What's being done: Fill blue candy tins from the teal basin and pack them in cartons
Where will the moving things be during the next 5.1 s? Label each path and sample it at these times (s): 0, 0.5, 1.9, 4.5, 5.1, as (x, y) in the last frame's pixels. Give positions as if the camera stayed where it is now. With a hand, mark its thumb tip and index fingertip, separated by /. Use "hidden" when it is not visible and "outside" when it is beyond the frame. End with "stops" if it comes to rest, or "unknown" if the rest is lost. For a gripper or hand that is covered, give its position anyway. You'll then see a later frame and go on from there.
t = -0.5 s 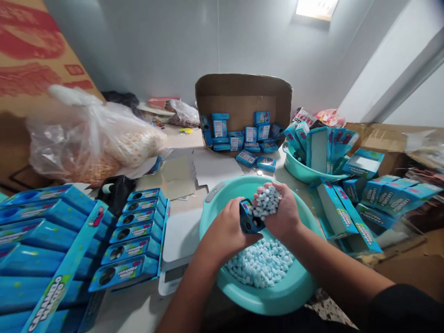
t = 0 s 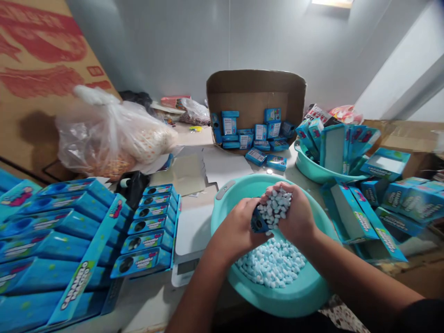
blue candy tin: (260, 219) (260, 219) (257, 215) (241, 207) (233, 199)
handful of pale blue candies: (277, 205) (274, 202) (262, 214) hidden hidden
left hand: (270, 234)/(267, 201) (272, 234)/(269, 200) (269, 234)/(264, 202) (258, 223)/(233, 184) (245, 200)/(223, 172)
right hand: (279, 184)/(278, 188) (281, 186)/(277, 189) (281, 182)/(264, 190) (250, 276)/(236, 260) (261, 196)/(259, 194)

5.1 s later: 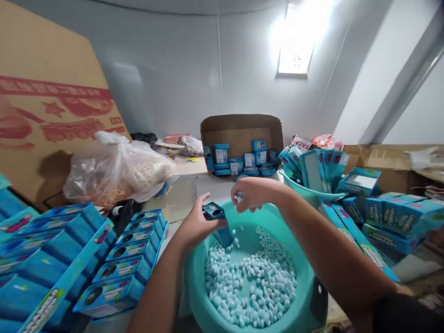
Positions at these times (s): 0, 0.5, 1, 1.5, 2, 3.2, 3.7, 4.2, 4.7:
blue candy tin: (217, 220) (223, 227) stops
handful of pale blue candies: (239, 197) (236, 203) (217, 210) (224, 207) (223, 208) (222, 205) (218, 209) (219, 212) hidden
left hand: (227, 220)/(209, 195) (230, 241)/(215, 199) (231, 237)/(221, 204) (232, 239)/(223, 201) (232, 238)/(227, 217) (231, 239)/(227, 225) (232, 239)/(226, 219) (232, 240)/(230, 225) (231, 237)/(224, 223)
right hand: (239, 213)/(238, 211) (231, 215)/(229, 212) (203, 202)/(211, 198) (215, 194)/(221, 192) (214, 194)/(218, 194) (218, 191)/(220, 197) (217, 190)/(219, 196) (220, 189)/(213, 186) (220, 187)/(210, 189)

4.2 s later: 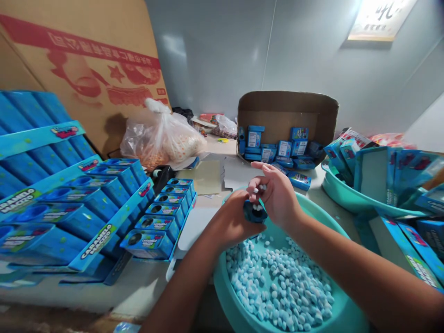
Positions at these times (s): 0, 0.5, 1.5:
blue candy tin: (255, 211) (254, 210) (245, 198)
left hand: (264, 227)/(263, 212) (263, 224)/(257, 208) (261, 208)/(245, 179)
right hand: (262, 168)/(252, 165) (263, 166)/(249, 167) (240, 193)/(231, 173)

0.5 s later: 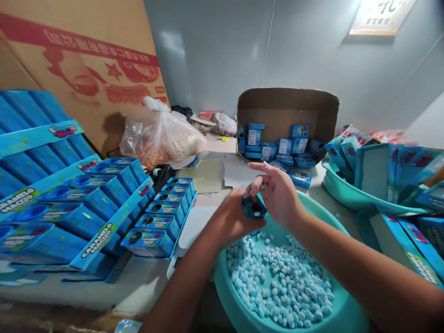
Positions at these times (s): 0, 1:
blue candy tin: (254, 208) (245, 196)
left hand: (263, 222)/(257, 206) (261, 206)/(245, 177)
right hand: (263, 164)/(249, 165) (240, 191)/(230, 171)

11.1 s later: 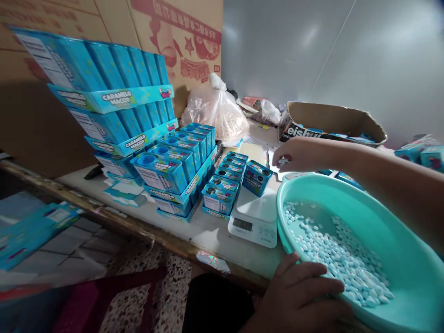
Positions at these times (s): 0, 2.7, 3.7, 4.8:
left hand: (343, 324)/(347, 309) (260, 186)/(264, 178) (251, 183)/(264, 161) unknown

